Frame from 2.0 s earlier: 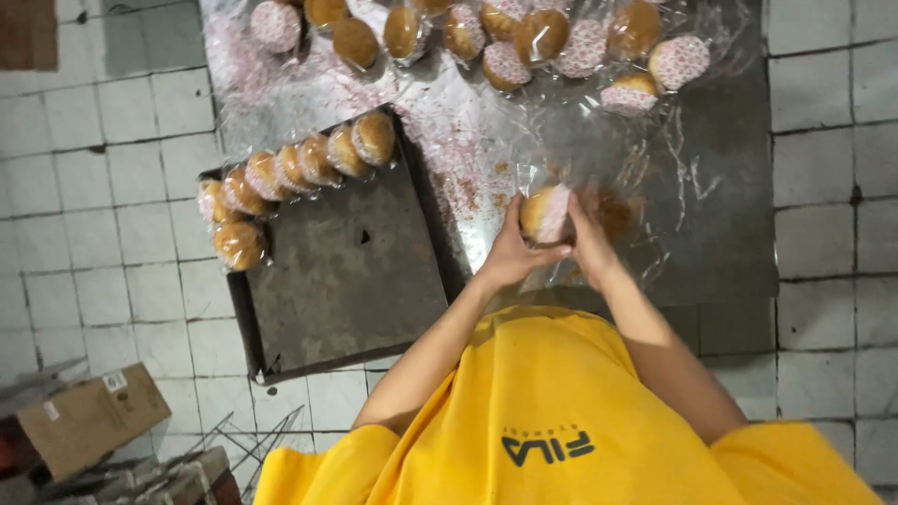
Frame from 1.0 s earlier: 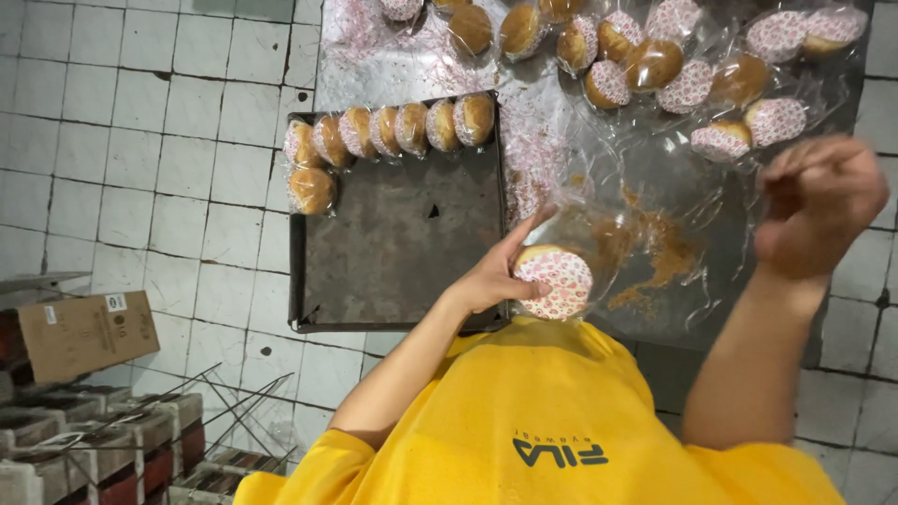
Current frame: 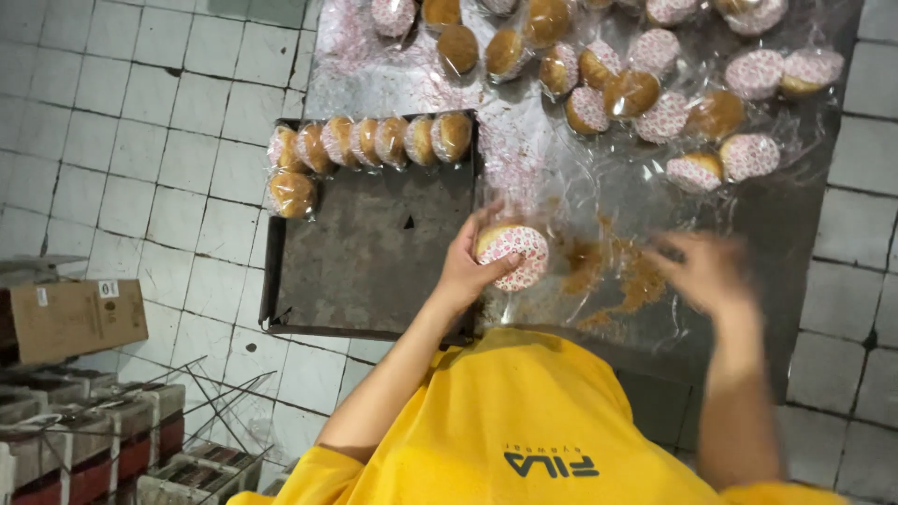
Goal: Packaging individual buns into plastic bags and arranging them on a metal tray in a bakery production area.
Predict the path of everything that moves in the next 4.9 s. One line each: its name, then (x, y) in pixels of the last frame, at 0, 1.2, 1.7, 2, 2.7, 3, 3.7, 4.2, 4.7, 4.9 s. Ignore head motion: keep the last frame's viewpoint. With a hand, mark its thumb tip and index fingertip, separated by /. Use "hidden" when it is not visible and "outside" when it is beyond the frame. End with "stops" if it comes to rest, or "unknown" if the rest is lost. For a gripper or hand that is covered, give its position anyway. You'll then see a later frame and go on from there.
bagged bun in pink patterned liner: (512, 257) (385, 283) (390, 262) (376, 225) (320, 182) (328, 185) stops
bagged bun in pink patterned liner: (695, 171) (695, 171) (695, 171) (695, 171) (695, 171) (697, 169) (623, 230) (607, 267) (584, 294) (581, 297)
left hand: (520, 254)/(502, 203) (350, 236)/(359, 237) (356, 264)/(352, 264) (344, 239)/(337, 230) (344, 221)/(323, 183) (500, 255)/(503, 221) (629, 237)/(617, 204) (614, 278)/(608, 191) (592, 297)/(591, 224) (587, 305)/(590, 224)
right hand: (682, 264)/(689, 263) (389, 216)/(408, 235) (393, 268)/(408, 261) (361, 222)/(383, 214) (561, 146)/(564, 133) (678, 178)/(713, 148) (631, 253)/(639, 227) (613, 206)/(617, 197) (719, 195)/(717, 197) (592, 233)/(598, 217)

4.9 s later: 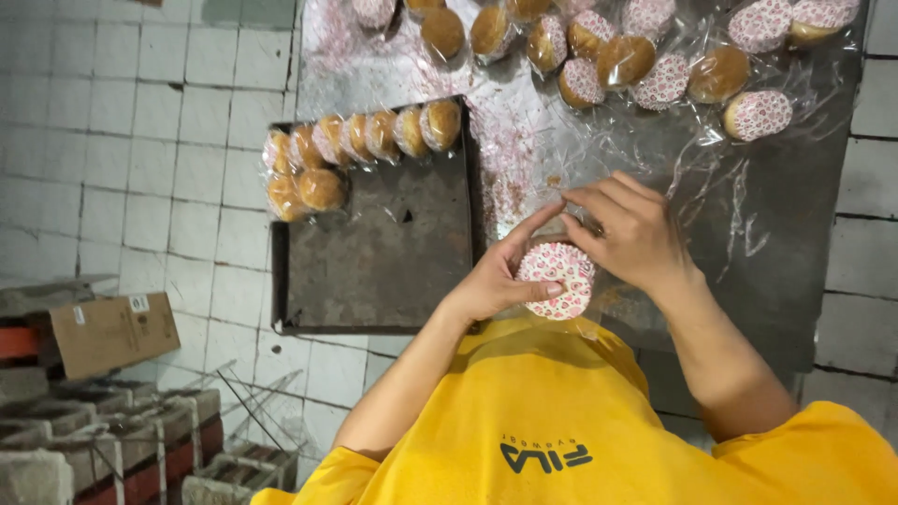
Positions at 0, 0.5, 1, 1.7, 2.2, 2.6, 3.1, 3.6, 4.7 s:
bagged bun in pink patterned liner: (556, 279) (498, 289) (483, 230) (403, 267) (367, 217) (345, 183) stops
bagged bun in pink patterned liner: (758, 115) (758, 115) (758, 115) (758, 115) (755, 116) (753, 116) (750, 117) (677, 187) (543, 245)
left hand: (559, 287)/(559, 204) (495, 297)/(516, 215) (504, 251)/(470, 197) (346, 219)/(359, 215) (365, 231)/(353, 227) (343, 230)/(333, 198) (402, 209)/(394, 221) (614, 226)/(594, 196) (551, 267)/(557, 194)
right hand: (562, 214)/(566, 197) (832, 198)/(813, 223) (495, 280)/(519, 220) (426, 211)/(441, 205) (360, 211)/(380, 197) (347, 179)/(375, 175) (672, 108)/(696, 90) (674, 189)/(708, 163) (579, 248)/(570, 223)

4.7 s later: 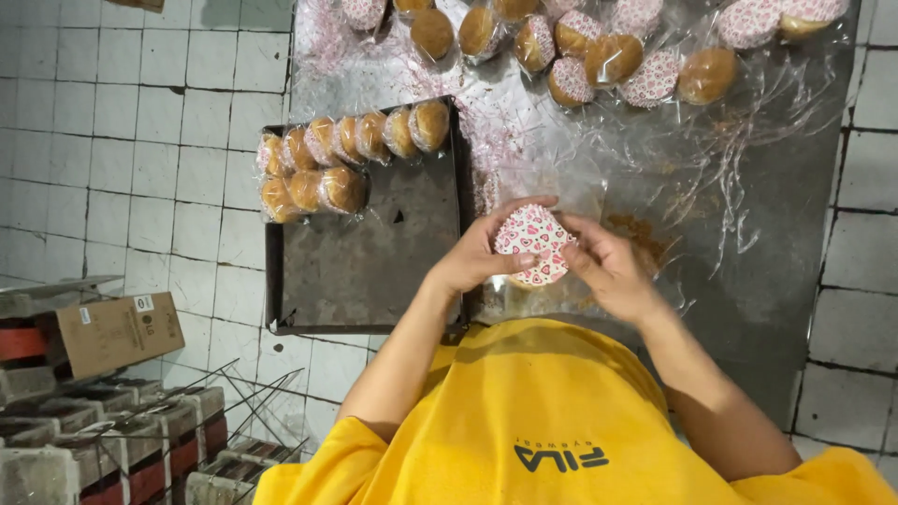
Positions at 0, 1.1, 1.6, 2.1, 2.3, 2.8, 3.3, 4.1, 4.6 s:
bagged bun in pink patterned liner: (342, 189) (342, 189) (342, 189) (342, 189) (342, 189) (342, 189) (342, 189) (325, 179) (331, 184)
bagged bun in pink patterned liner: (533, 244) (507, 256) (445, 255) (369, 290) (350, 289) (381, 252) (369, 207) (363, 178) (360, 182)
left hand: (536, 266)/(543, 193) (501, 254)/(494, 223) (413, 232)/(408, 199) (322, 265)/(342, 250) (307, 267)/(316, 262) (364, 259)/(359, 258) (345, 230)/(328, 199) (345, 226)/(333, 184) (410, 239)/(394, 208)
right hand: (565, 246)/(557, 222) (680, 252)/(690, 232) (459, 263)/(459, 232) (384, 220)/(389, 224) (377, 215)/(379, 219) (411, 251)/(413, 251) (372, 202)/(374, 197) (354, 174)/(374, 163) (567, 80)/(601, 32)

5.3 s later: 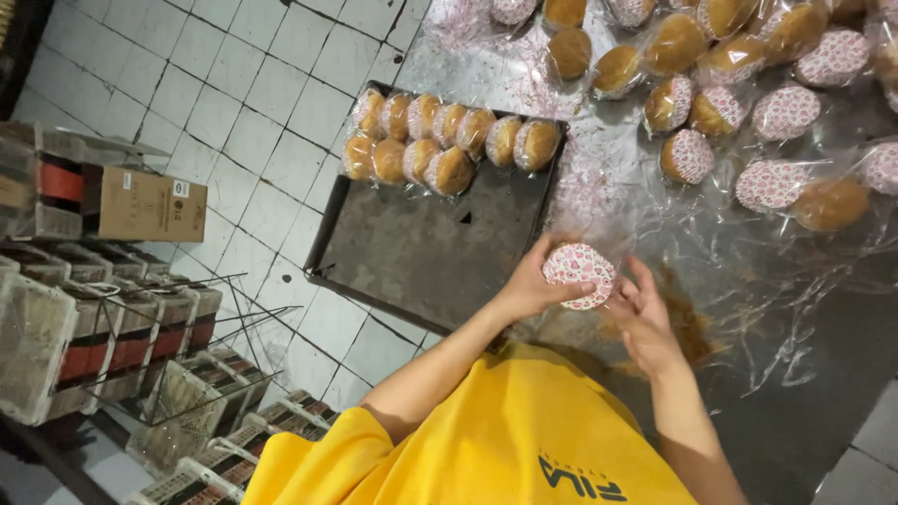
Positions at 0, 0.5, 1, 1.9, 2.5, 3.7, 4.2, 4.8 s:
bagged bun in pink patterned liner: (578, 275) (499, 317) (451, 304) (421, 284) (456, 278) (471, 178) stops
bagged bun in pink patterned liner: (686, 156) (686, 156) (686, 156) (686, 156) (686, 156) (680, 155) (599, 227) (507, 271)
left hand: (587, 291)/(572, 237) (494, 329)/(507, 250) (436, 307)/(466, 232) (410, 220)/(422, 222) (435, 274)/(434, 261) (457, 215)/(468, 166) (584, 253)/(558, 220) (493, 278)/(502, 222)
right hand: (612, 305)/(625, 257) (521, 271)/(519, 257) (554, 221)/(547, 227) (429, 283)/(445, 248) (460, 283)/(465, 287) (631, 154)/(664, 141) (612, 234)/(631, 220) (545, 259)/(553, 252)

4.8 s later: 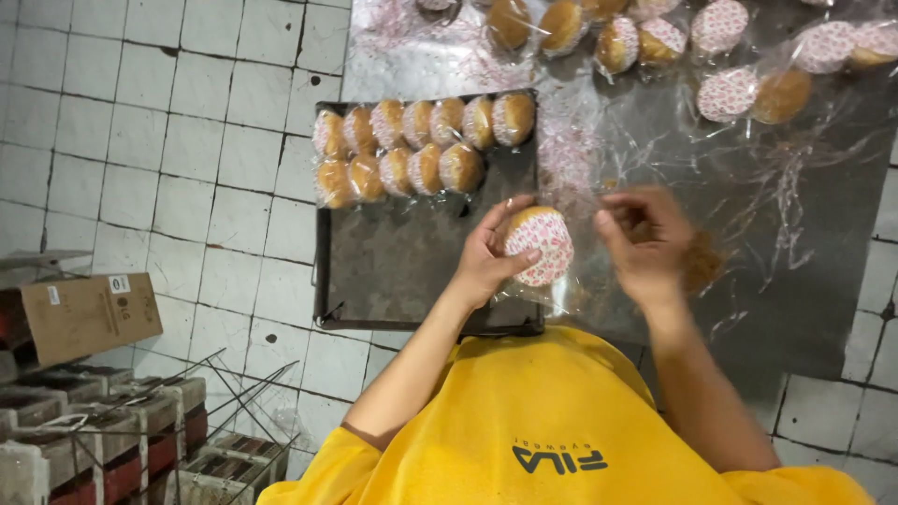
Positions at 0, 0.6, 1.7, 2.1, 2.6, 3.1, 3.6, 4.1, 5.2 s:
bagged bun in pink patterned liner: (537, 245) (469, 299) (480, 278) (532, 232) (484, 288) (467, 281) (466, 277) (494, 168) (493, 169)
left hand: (540, 254)/(525, 197) (505, 317)/(504, 232) (510, 265)/(508, 212) (540, 257)/(485, 171) (493, 254)/(484, 237) (439, 228)/(440, 228) (454, 284)/(450, 274) (466, 188)/(470, 150) (511, 217)/(522, 174)
right hand: (588, 218)/(594, 208) (522, 224)/(523, 218) (750, 267)/(744, 263) (531, 251)/(546, 206) (537, 238)/(549, 242) (515, 217)/(534, 223) (477, 281)/(498, 269) (480, 171)/(512, 144) (687, 120)/(718, 77)

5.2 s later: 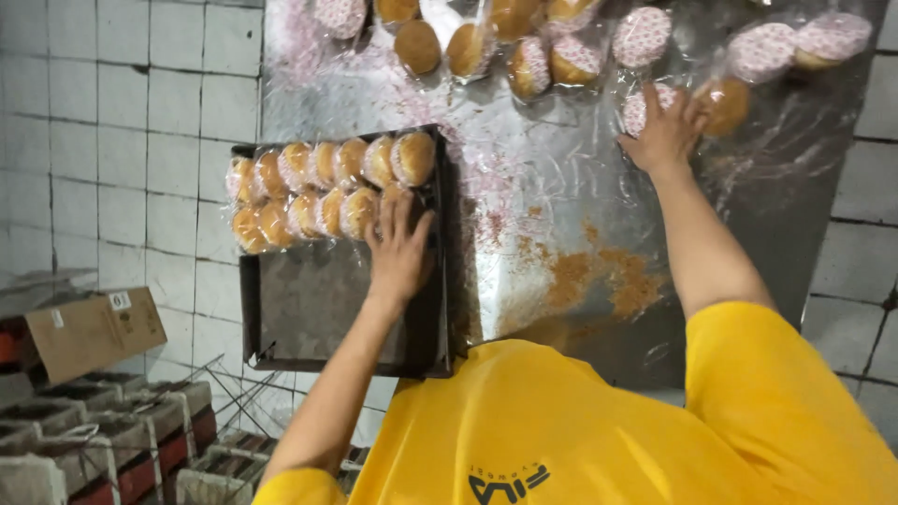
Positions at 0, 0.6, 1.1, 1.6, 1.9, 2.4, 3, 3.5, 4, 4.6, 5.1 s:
bagged bun in pink patterned liner: (650, 109) (470, 286) (341, 372) (359, 395) (436, 376) (420, 418) (359, 312) (380, 379) (380, 394) (426, 331) (386, 266)
left hand: (425, 256)/(431, 212) (477, 291)/(457, 231) (357, 367)/(363, 289) (354, 422)/(352, 312) (327, 391)/(368, 322) (401, 456)/(446, 361) (390, 316)/(371, 267) (376, 308)/(386, 303) (346, 319)/(352, 318) (412, 328)/(415, 305) (286, 253)/(235, 208)
right hand: (617, 135)/(648, 86) (489, 309)/(588, 242) (404, 307)/(418, 288) (414, 294)/(399, 299) (471, 330)/(471, 311) (438, 322)/(451, 314) (494, 309)/(501, 267) (398, 382)/(406, 333) (424, 314)/(441, 313) (441, 323)/(434, 313) (397, 265)/(398, 225)

